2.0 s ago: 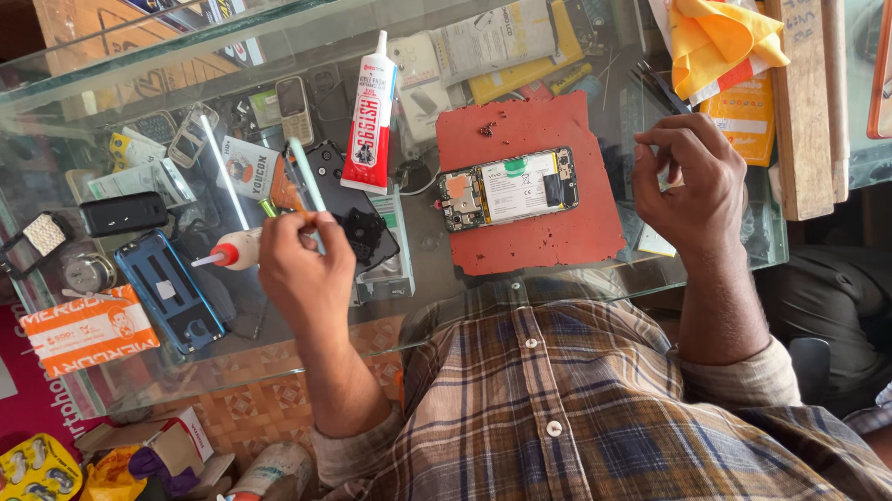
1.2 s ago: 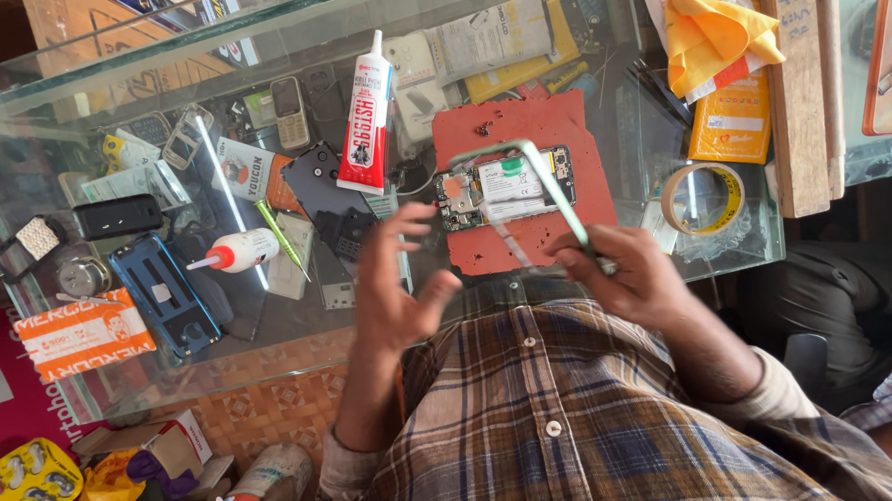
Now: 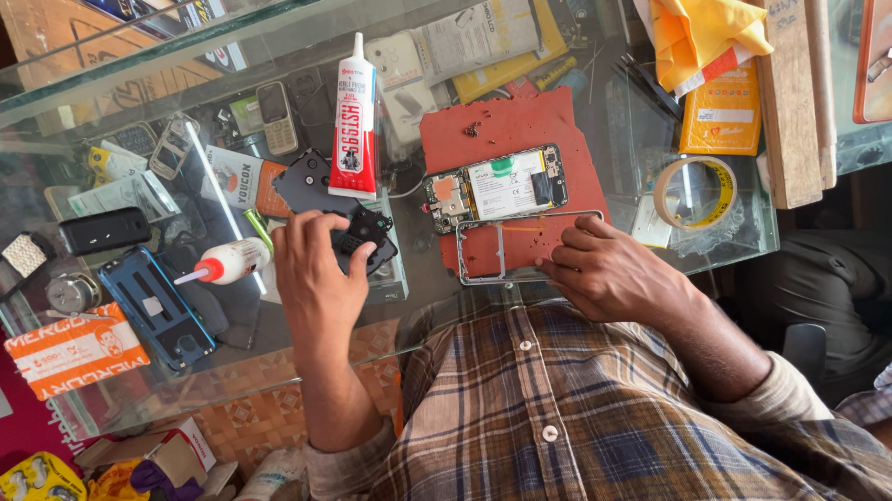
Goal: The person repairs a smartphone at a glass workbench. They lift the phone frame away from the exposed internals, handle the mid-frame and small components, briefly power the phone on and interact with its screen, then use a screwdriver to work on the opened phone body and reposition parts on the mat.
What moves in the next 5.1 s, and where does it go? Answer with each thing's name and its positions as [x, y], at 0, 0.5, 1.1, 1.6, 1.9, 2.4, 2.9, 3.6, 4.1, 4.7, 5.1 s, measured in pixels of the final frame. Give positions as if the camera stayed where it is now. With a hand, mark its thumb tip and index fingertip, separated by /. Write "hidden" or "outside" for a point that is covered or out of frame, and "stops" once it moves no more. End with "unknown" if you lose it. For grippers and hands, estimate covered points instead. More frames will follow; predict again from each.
mint green phone mid-frame: [530, 248] [527, 249] [513, 253] [507, 247] stops
left hand: [370, 248]/[339, 226] [459, 287]/[469, 261] [468, 289]/[453, 283] [455, 288]/[444, 281] [454, 287]/[443, 280] [455, 287]/[444, 279] [454, 286]/[445, 279] [455, 285]/[444, 279] [455, 285]/[444, 279] [458, 283]/[445, 276] [458, 279]/[445, 272]
right hand: [551, 282]/[544, 263] [519, 254]/[514, 231] [497, 233]/[492, 227] [491, 233]/[479, 226] [496, 230]/[475, 230] [498, 231]/[474, 227] [498, 235]/[474, 222] [499, 233]/[471, 221] stops

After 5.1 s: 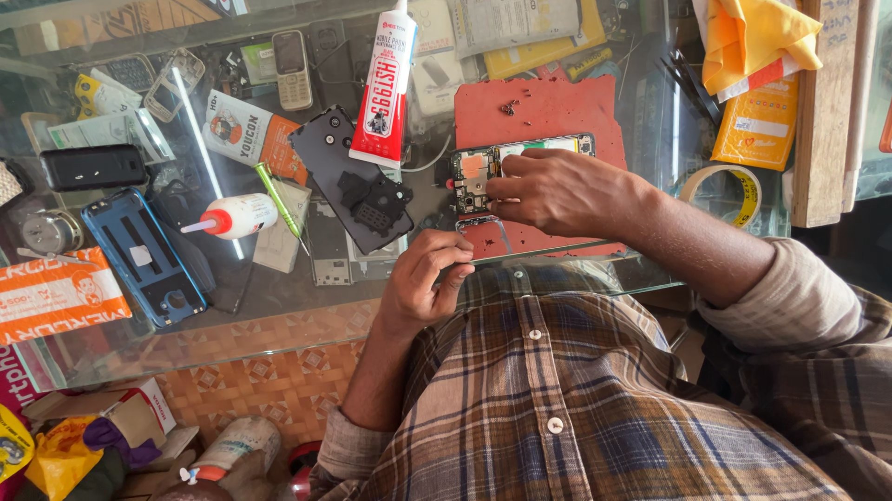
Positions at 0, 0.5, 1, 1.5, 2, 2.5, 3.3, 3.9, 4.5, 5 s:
black motherboard cover: [375, 202] [375, 202] [375, 202] [375, 202] [375, 202] [375, 202] [376, 208] [444, 225] [497, 182] [482, 179]
left hand: [475, 262]/[464, 252] [467, 208]/[454, 177] [484, 203]/[455, 167] [485, 204]/[455, 170] [483, 207]/[457, 169] [482, 208]/[456, 177] [376, 212]/[358, 209] [418, 228]/[409, 190] [449, 212]/[447, 169] [465, 204]/[460, 170]
right hand: [518, 214]/[496, 205] [520, 217]/[500, 203] [518, 212]/[501, 200] [530, 221]/[514, 205] [554, 216]/[539, 205] [579, 225]/[567, 207] [572, 227]/[560, 214] [535, 254]/[534, 212] [493, 188]/[497, 148] [482, 187]/[485, 149]

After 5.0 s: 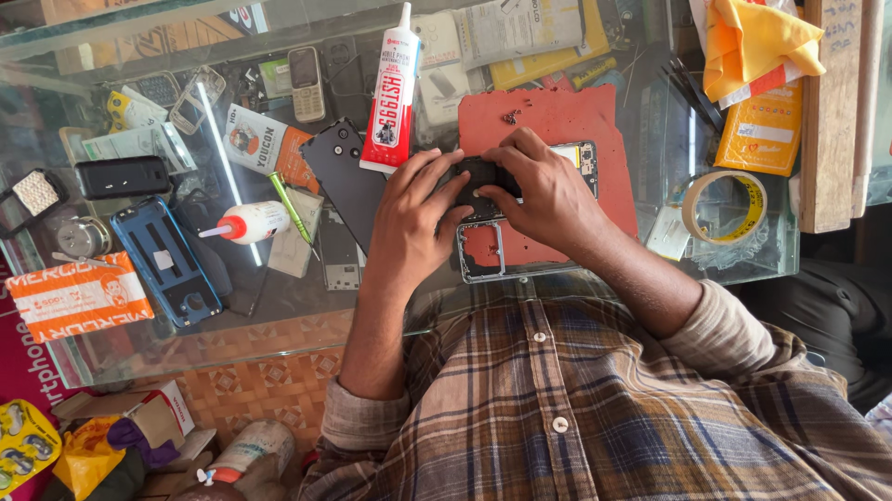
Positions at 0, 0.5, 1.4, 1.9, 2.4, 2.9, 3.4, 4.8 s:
mint green phone mid-frame: [525, 248] [525, 248] [525, 248] [525, 248] [525, 248] [536, 244] [525, 183] [528, 181]
left hand: [469, 210]/[464, 177] [475, 210]/[467, 183] [471, 212]/[465, 185] [469, 212]/[461, 188] [470, 247]/[461, 197] [479, 292]/[470, 280] [454, 167]/[448, 148] [482, 229]/[464, 166]
right hand: [486, 194]/[488, 157] [490, 196]/[491, 157] [489, 197]/[474, 171] [507, 210]/[489, 160] [577, 157]/[568, 126] [634, 206]/[624, 188] [576, 223]/[581, 147] [596, 214]/[588, 139]

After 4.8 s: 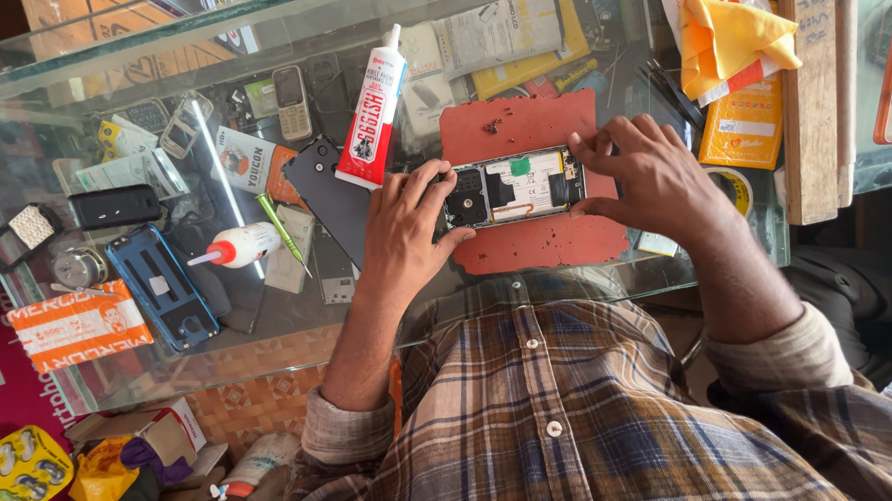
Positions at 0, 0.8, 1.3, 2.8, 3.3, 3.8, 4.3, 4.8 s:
mint green phone mid-frame: [514, 188] [514, 189] [512, 188] [507, 182] [513, 207] [513, 203] [510, 205] [520, 207]
opened smartphone body with battery: [514, 188] [514, 189] [512, 188] [507, 178] [513, 210] [513, 204] [511, 206] [520, 208]
left hand: [471, 238]/[449, 177] [452, 232]/[451, 183] [454, 229]/[449, 191] [450, 210]/[452, 182] [469, 221]/[479, 196] [496, 238]/[484, 200] [497, 214]/[496, 200] [514, 217]/[518, 193]
right hand: [583, 217]/[571, 143] [578, 217]/[577, 141] [555, 232]/[545, 215] [541, 188]/[524, 168] [554, 216]/[535, 188] [548, 211]/[534, 186] [531, 211]/[524, 197] [542, 219]/[537, 198]

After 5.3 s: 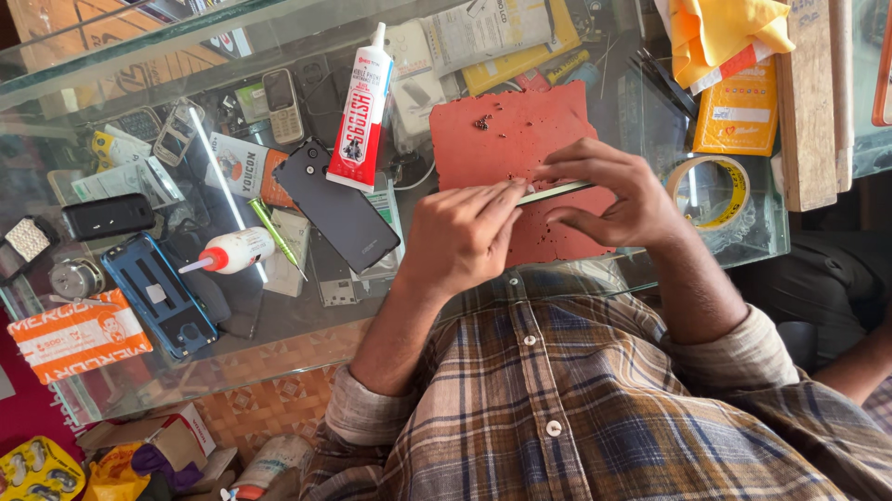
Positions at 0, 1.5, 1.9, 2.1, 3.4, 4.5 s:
mint green phone mid-frame: [524, 199] [518, 205] [550, 225] [545, 234] [539, 251] [532, 241]
opened smartphone body with battery: [524, 200] [518, 207] [550, 228] [545, 237] [533, 245] [532, 241]
left hand: [514, 211]/[520, 182] [551, 203]/[564, 174] [538, 247]/[534, 211] [525, 242]/[522, 220] [528, 247]/[527, 246] [521, 243]/[537, 225]
right hand: [551, 223]/[546, 176] [584, 216]/[585, 178] [560, 229]/[574, 204] [543, 245]/[549, 214] [551, 252]/[561, 245] [550, 233]/[560, 227]

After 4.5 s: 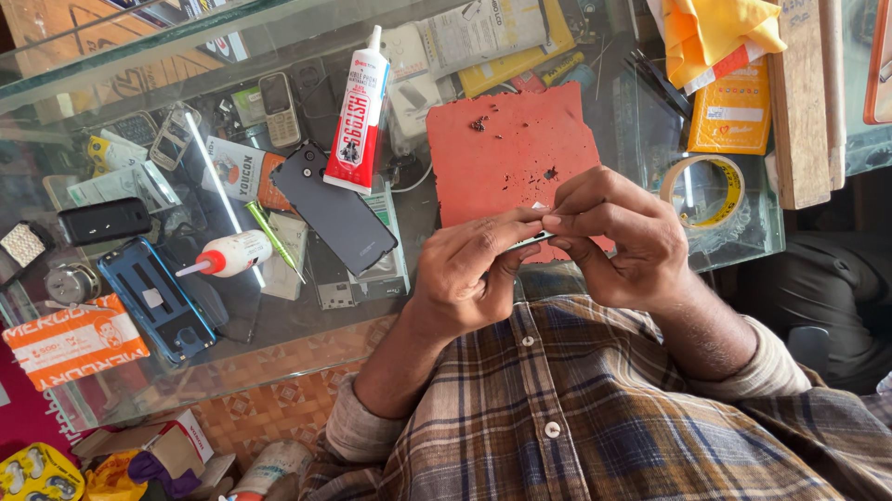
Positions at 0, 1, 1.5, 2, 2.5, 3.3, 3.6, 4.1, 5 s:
mint green phone mid-frame: [530, 241] [520, 229] [498, 198] [479, 209] [489, 212] [507, 211] [496, 215] [559, 220] [542, 216]
opened smartphone body with battery: [530, 241] [520, 231] [498, 209] [479, 215] [489, 221] [506, 218] [496, 217] [558, 223] [541, 221]
left hand: [519, 244]/[534, 225] [512, 237]/[509, 221] [430, 206]/[431, 190] [468, 220]/[459, 199] [466, 214]/[461, 204] [481, 217]/[470, 198] [531, 225]/[533, 201] [525, 230]/[545, 204] [497, 211]/[496, 190]
right hand: [547, 233]/[557, 227] [538, 234]/[536, 207] [526, 231]/[521, 197] [499, 225]/[499, 205] [511, 240]/[505, 200] [553, 226]/[555, 202] [555, 226]/[561, 210] [566, 231]/[572, 206] [578, 232]/[585, 208]

